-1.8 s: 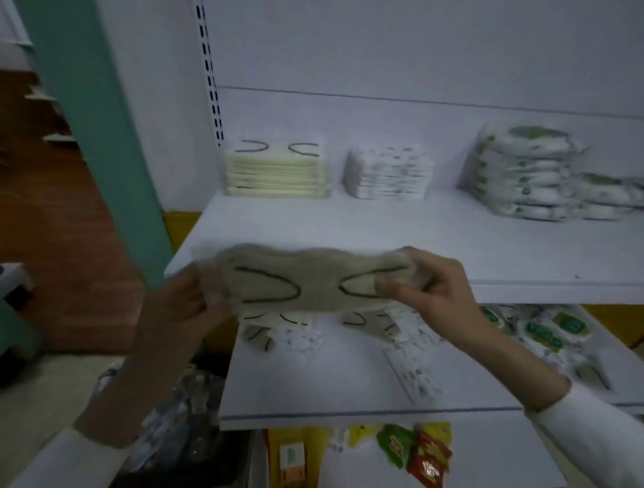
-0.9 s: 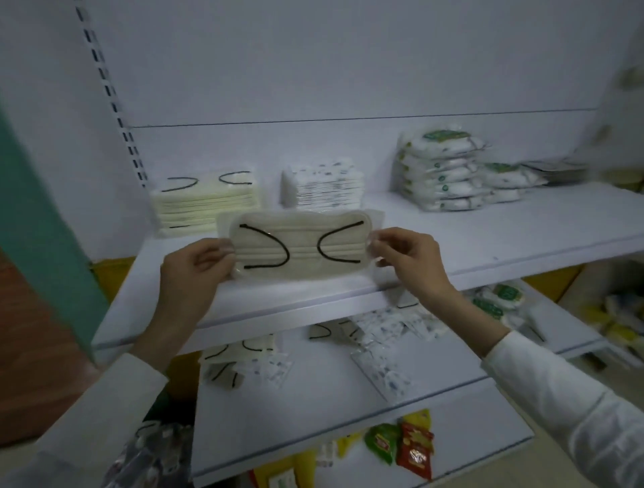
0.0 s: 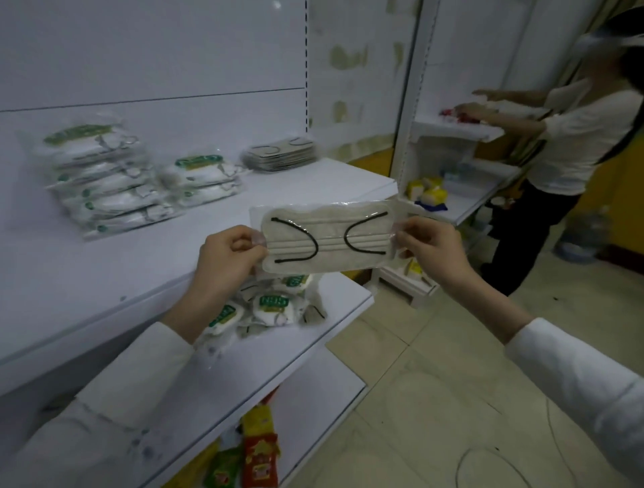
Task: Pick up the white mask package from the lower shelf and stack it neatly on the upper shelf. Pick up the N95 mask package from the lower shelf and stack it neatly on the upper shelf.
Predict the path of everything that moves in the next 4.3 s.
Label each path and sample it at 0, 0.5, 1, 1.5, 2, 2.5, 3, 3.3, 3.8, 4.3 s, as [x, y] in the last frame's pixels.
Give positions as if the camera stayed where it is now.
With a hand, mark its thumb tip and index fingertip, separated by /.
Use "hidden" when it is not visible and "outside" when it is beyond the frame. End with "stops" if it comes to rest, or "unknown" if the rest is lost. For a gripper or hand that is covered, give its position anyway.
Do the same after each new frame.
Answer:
off-white mask package with black ear loops: [328, 236] [342, 170] [297, 124] [284, 142] [282, 142] [282, 142] hidden hidden hidden hidden
N95 mask package: [294, 282] [294, 282] [294, 282] [294, 282] [294, 282] [294, 282] [294, 282] [294, 282] [294, 282] [308, 283]
left hand: [263, 250]/[267, 246] [295, 179]/[303, 176] [265, 130]/[256, 123] [257, 140]/[253, 142] [258, 140]/[250, 140] [302, 149]/[298, 151] [343, 256]/[348, 246] [333, 337]/[339, 325] [307, 355]/[306, 345] [295, 314]/[279, 312]
right hand: [396, 233]/[389, 226] [388, 165]/[383, 160] [332, 118]/[331, 111] [313, 132]/[309, 135] [309, 130]/[304, 126] [331, 144]/[322, 137] [383, 232]/[374, 236] [353, 275]/[349, 279] [309, 288]/[314, 287] [314, 261]/[313, 264]

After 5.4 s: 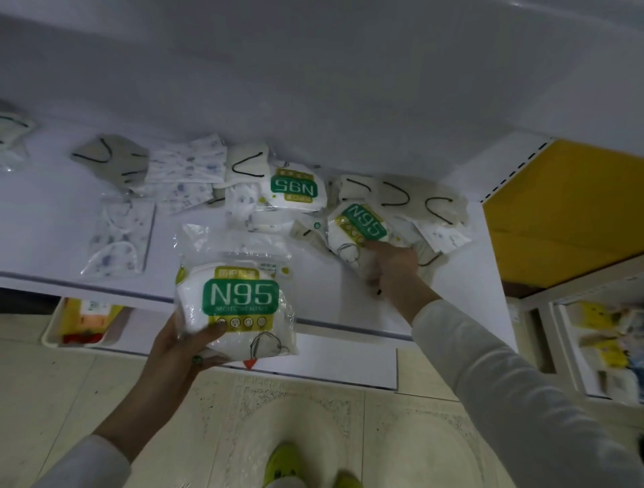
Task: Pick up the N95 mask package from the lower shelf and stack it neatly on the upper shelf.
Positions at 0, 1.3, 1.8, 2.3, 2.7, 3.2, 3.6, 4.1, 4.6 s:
N95 mask package: [360, 231] [187, 292] [184, 288] [228, 282] hidden hidden hidden hidden outside
N95 mask package: [293, 187] [293, 187] [297, 177] [346, 285] [308, 309] [351, 333] outside hidden hidden
left hand: [225, 330]/[221, 293] [165, 317]/[171, 289] [168, 323]/[169, 282] [212, 310]/[222, 282] [235, 323]/[282, 303] [308, 383]/[302, 312] unknown
right hand: [362, 238]/[382, 247] [300, 212]/[301, 221] [300, 190]/[300, 197] [369, 205]/[360, 210] [304, 223]/[314, 238] [447, 294]/[439, 206] unknown

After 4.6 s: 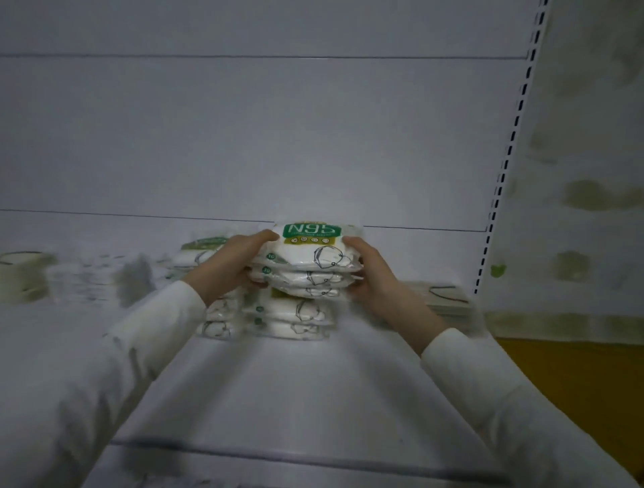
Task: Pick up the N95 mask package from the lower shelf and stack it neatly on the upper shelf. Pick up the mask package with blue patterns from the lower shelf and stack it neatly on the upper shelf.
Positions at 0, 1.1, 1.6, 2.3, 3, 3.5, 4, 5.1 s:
N95 mask package: [307, 290] [294, 294] [288, 292] stops
N95 mask package: [307, 278] [299, 283] [291, 278] stops
N95 mask package: [310, 247] [299, 256] stops
blue-patterned mask package: [407, 485] [407, 485] [407, 485] [407, 485] [407, 485] [407, 485] [407, 485] outside
left hand: [281, 237]/[275, 247] [288, 276]/[281, 237] [295, 259]/[298, 245] outside outside outside outside outside
right hand: [334, 239]/[327, 250] [329, 245]/[329, 263] [354, 263]/[366, 242] outside outside outside outside outside

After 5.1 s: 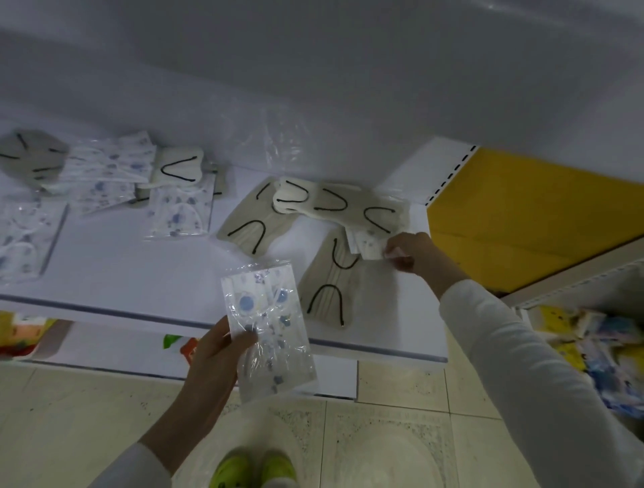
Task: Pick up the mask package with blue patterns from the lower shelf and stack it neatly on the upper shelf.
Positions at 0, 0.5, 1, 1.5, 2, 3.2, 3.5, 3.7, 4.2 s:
blue-patterned mask package: [269, 330] [283, 340] [251, 336] hidden hidden [52, 295] hidden hidden hidden
blue-patterned mask package: [370, 242] [365, 313] [243, 326] [67, 331] [27, 319] [19, 298] hidden hidden hidden
blue-patterned mask package: [180, 208] [180, 208] [180, 208] [180, 208] [160, 222] [91, 260] [39, 282] outside hidden
left hand: [252, 334]/[263, 313] [268, 336]/[275, 314] [250, 316]/[238, 301] [62, 326]/[54, 301] [23, 314]/[17, 286] outside/[18, 262] [35, 277]/[27, 238] outside unknown
right hand: [384, 253]/[388, 249] [375, 343]/[369, 334] [270, 353]/[280, 352] [196, 211]/[196, 222] [172, 227]/[184, 227] [113, 219]/[103, 227] [35, 251]/[76, 203] unknown

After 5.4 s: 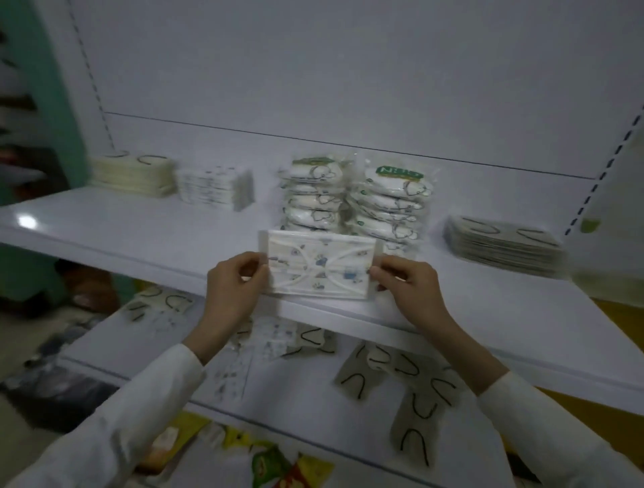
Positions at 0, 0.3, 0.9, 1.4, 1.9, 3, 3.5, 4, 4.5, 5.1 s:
blue-patterned mask package: [320, 265] [197, 270] [113, 207] [199, 145] [209, 162] stops
blue-patterned mask package: [166, 322] [166, 322] [166, 322] [166, 322] [166, 322] [166, 322] [166, 322] [166, 322] [166, 322] [152, 336]
left hand: [263, 265]/[269, 259] [131, 279]/[137, 270] [58, 208]/[53, 201] [161, 141]/[161, 132] [177, 159]/[179, 162] [144, 156]/[150, 156] outside [46, 367]/[49, 365] [92, 360]/[96, 358] [88, 361]/[94, 364]
right hand: [371, 269]/[367, 260] [257, 266]/[251, 260] [166, 211]/[167, 204] [232, 152]/[242, 145] [242, 168]/[237, 162] [195, 177]/[206, 169] [96, 279]/[93, 265] [133, 391]/[128, 390] [173, 337]/[175, 341] [156, 334]/[187, 315]

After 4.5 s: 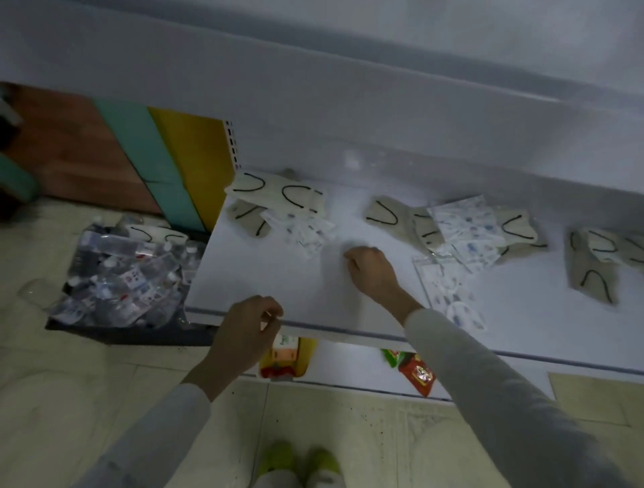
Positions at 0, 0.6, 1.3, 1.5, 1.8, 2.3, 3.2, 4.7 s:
blue-patterned mask package: [305, 231] [299, 253] [352, 287] [374, 301] [377, 308] [363, 309] [426, 292] hidden
blue-patterned mask package: [450, 293] [450, 293] [450, 293] [450, 293] [444, 296] [440, 306] [421, 297] outside
left hand: [276, 317]/[282, 315] [278, 323]/[283, 324] [320, 301]/[320, 312] [360, 304]/[355, 305] [361, 320]/[364, 310] [350, 317]/[353, 296] [435, 323]/[402, 284] outside
right hand: [354, 257]/[349, 260] [309, 251]/[343, 217] [353, 299]/[363, 290] [370, 331]/[368, 307] [468, 295]/[474, 292] [447, 307]/[455, 308] [470, 353]/[482, 327] outside

